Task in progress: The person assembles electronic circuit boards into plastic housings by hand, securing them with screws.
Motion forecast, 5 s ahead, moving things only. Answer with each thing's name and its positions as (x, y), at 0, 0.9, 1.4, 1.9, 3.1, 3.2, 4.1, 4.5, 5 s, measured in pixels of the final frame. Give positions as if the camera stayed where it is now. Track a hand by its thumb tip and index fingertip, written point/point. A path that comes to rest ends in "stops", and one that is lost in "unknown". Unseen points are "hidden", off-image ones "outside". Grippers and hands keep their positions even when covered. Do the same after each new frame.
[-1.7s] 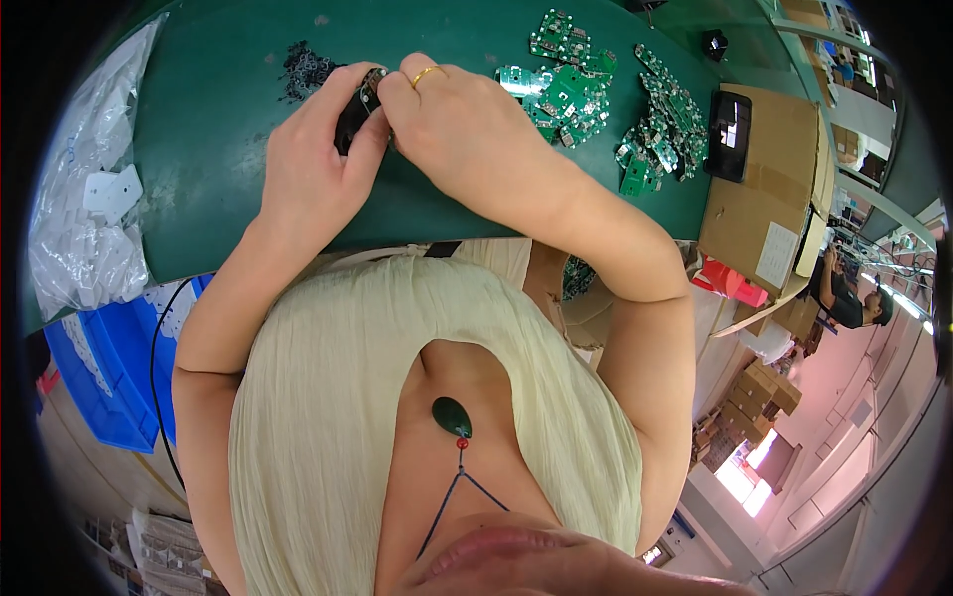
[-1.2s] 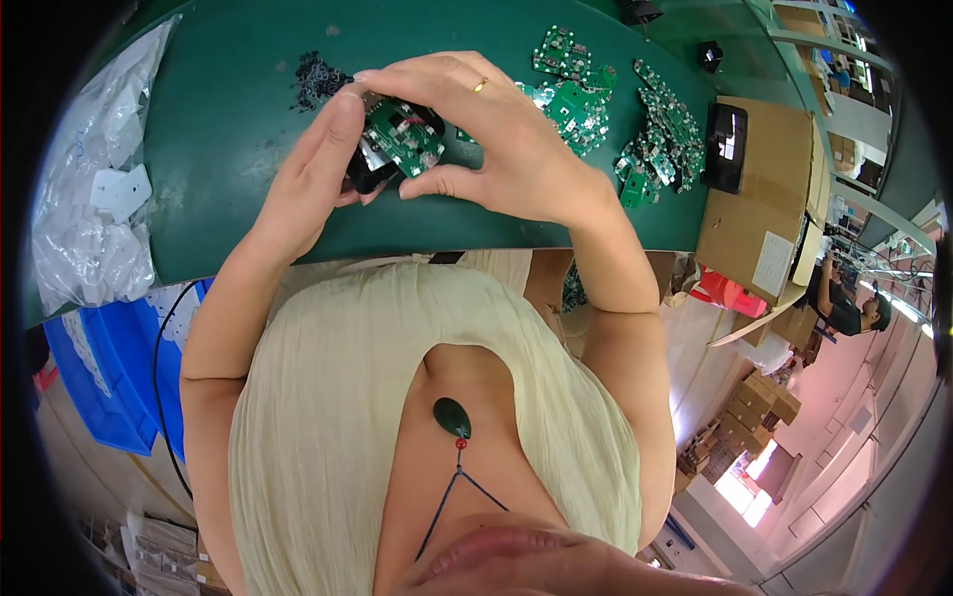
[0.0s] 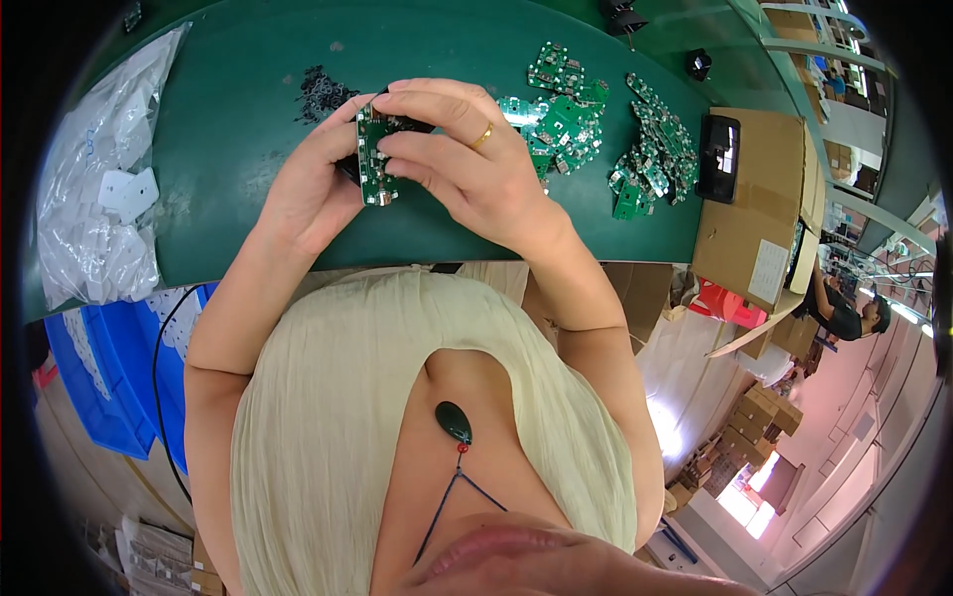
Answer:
black plastic housing: (362, 149) (376, 113) (377, 111) (364, 114) outside outside outside stops
green circuit board: (377, 155) (390, 115) (389, 111) (370, 116) outside outside outside stops
black plastic housing: hidden hidden hidden hidden outside outside (403, 52) (405, 151) (391, 150)
left hand: (372, 118)/(391, 93) (366, 106)/(382, 84) (358, 106)/(383, 84) (363, 111)/(369, 84) outside outside (413, 41)/(414, 26) (406, 165)/(406, 124) (372, 145)/(397, 126)
right hand: (398, 160)/(393, 141) (424, 132)/(412, 113) (427, 131)/(414, 113) (405, 124)/(392, 103) outside outside (433, 74)/(399, 0) (423, 166)/(421, 140) (496, 123)/(525, 100)

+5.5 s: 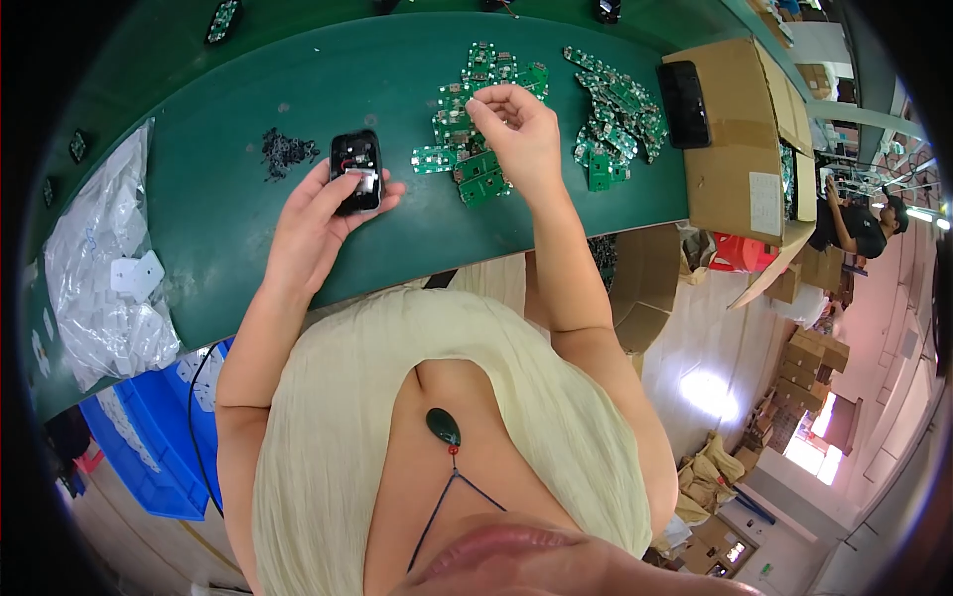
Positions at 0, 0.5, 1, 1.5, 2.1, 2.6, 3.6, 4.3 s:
black plastic housing: (356, 171) (357, 170) (369, 182) (363, 200) (336, 188) (340, 169) (361, 187) (346, 178)
green circuit board: hidden (428, 134) (411, 131) (395, 129) (395, 131) (412, 128) hidden (362, 158)
left hand: (352, 165)/(368, 156) (359, 148)/(365, 143) (383, 170)/(381, 155) (366, 188)/(372, 183) (334, 183)/(345, 166) (340, 157)/(347, 144) (364, 170)/(381, 155) (343, 161)/(349, 141)
right hand: (472, 103)/(474, 104) (445, 130)/(442, 107) (418, 139)/(427, 116) (383, 197)/(357, 196) (402, 138)/(377, 114) (421, 144)/(431, 117) (413, 160)/(393, 150) (393, 167)/(410, 135)

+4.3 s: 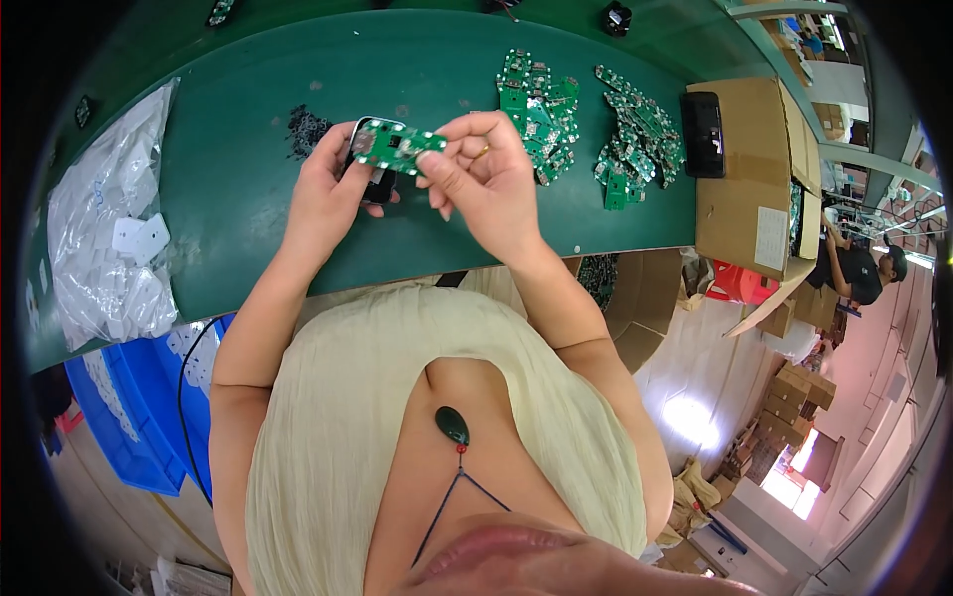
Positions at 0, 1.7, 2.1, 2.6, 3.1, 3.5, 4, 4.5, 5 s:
black plastic housing: (372, 164) (378, 215) (374, 224) (374, 278) stops
green circuit board: (396, 146) (404, 196) (399, 205) (397, 260) stops
left hand: (372, 147)/(379, 128) (402, 188)/(412, 192) (398, 197)/(408, 206) (394, 257)/(398, 268) (392, 259)/(399, 265) (395, 259)/(397, 267) (391, 258)/(393, 263) stops
right hand: (426, 160)/(446, 131) (399, 187)/(402, 170) (399, 176)/(400, 172) (423, 251)/(419, 243) stops

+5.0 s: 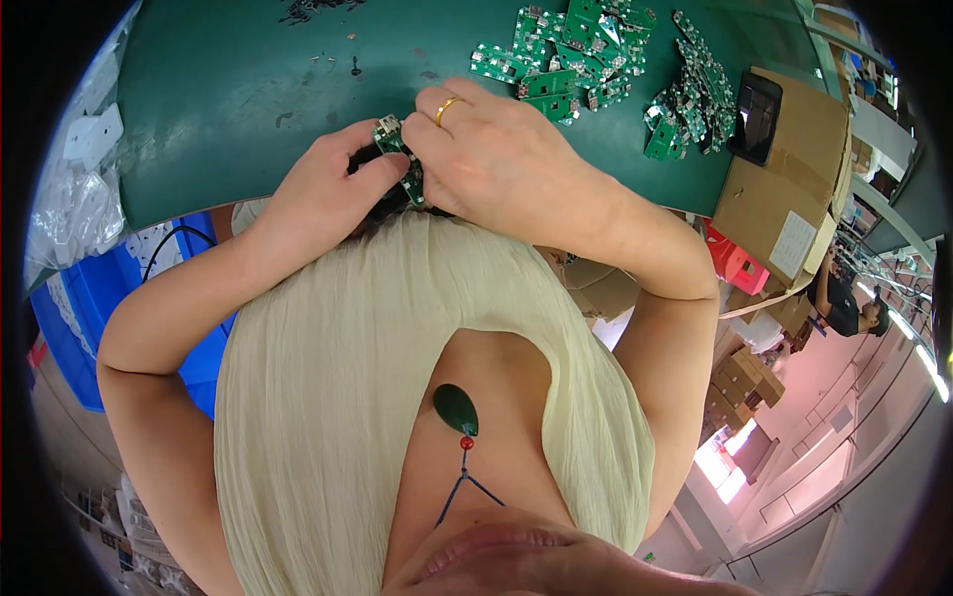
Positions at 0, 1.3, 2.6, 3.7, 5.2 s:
black plastic housing: (378, 177) (399, 119) (431, 14) outside hidden
green circuit board: (401, 158) (424, 115) (419, 19) outside hidden
left hand: (401, 157)/(398, 155) (383, 70)/(414, 71) (377, 22)/outside (371, 5)/outside outside
right hand: (441, 159)/(434, 141) (401, 178)/(386, 48) (436, 55)/(439, 39) (386, 35)/outside outside

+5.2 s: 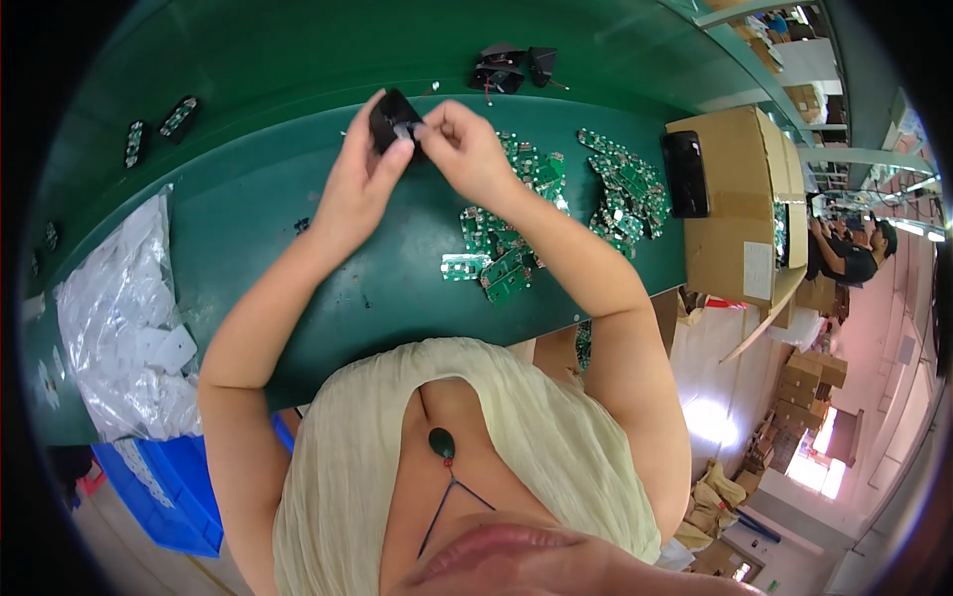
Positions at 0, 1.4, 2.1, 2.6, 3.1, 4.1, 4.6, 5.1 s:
black plastic housing: (180, 118) (181, 119) (175, 157) stops
green circuit board: (179, 116) (180, 118) (173, 157) stops
black plastic housing: (396, 122) (466, 206) (373, 243) (381, 273) (402, 253) (410, 267) stops
green circuit board: hidden hidden hidden (498, 153) (488, 175) (447, 252) stops
left hand: (408, 142)/(388, 94) (183, 114)/(164, 120) (387, 269)/(375, 223) (389, 267)/(402, 246) (412, 245)/(414, 239) (425, 255)/(422, 243) stops
right hand: (418, 132)/(425, 133) (484, 210)/(483, 209) (407, 253)/(408, 239) (509, 154)/(492, 130) (506, 180)/(499, 153) (472, 246)/(468, 230) unknown

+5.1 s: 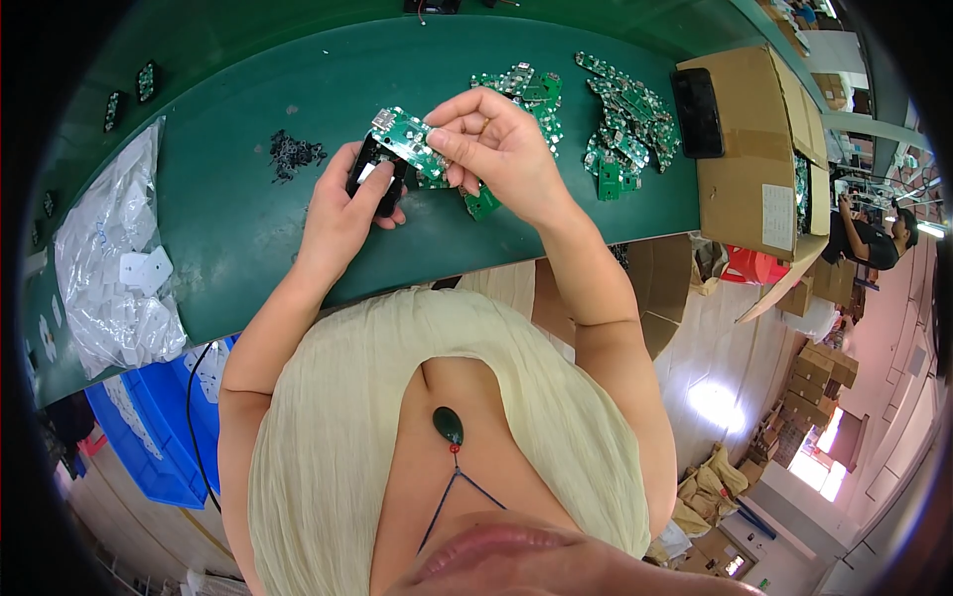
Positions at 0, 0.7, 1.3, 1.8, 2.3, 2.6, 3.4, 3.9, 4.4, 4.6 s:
black plastic housing: (377, 176) (385, 203) (384, 226) (382, 230) (385, 250) (386, 251) (395, 267) stops
green circuit board: (408, 145) (400, 189) (402, 208) (401, 213) (410, 236) (410, 237) (413, 242) stops
left hand: (391, 160)/(393, 153) (394, 184)/(403, 162) (400, 206)/(402, 187) (400, 211)/(401, 187) (403, 229)/(417, 202) (405, 229)/(415, 204) (402, 230)/(423, 217) (403, 222)/(424, 215) stops
right hand: (434, 136)/(433, 123) (420, 174)/(421, 156) (406, 182)/(403, 172) (410, 187)/(409, 176) (442, 231)/(436, 216) (439, 233)/(428, 221) (442, 248)/(423, 236) (438, 225)/(429, 213) (439, 234)/(420, 221) (438, 233)/(421, 220)

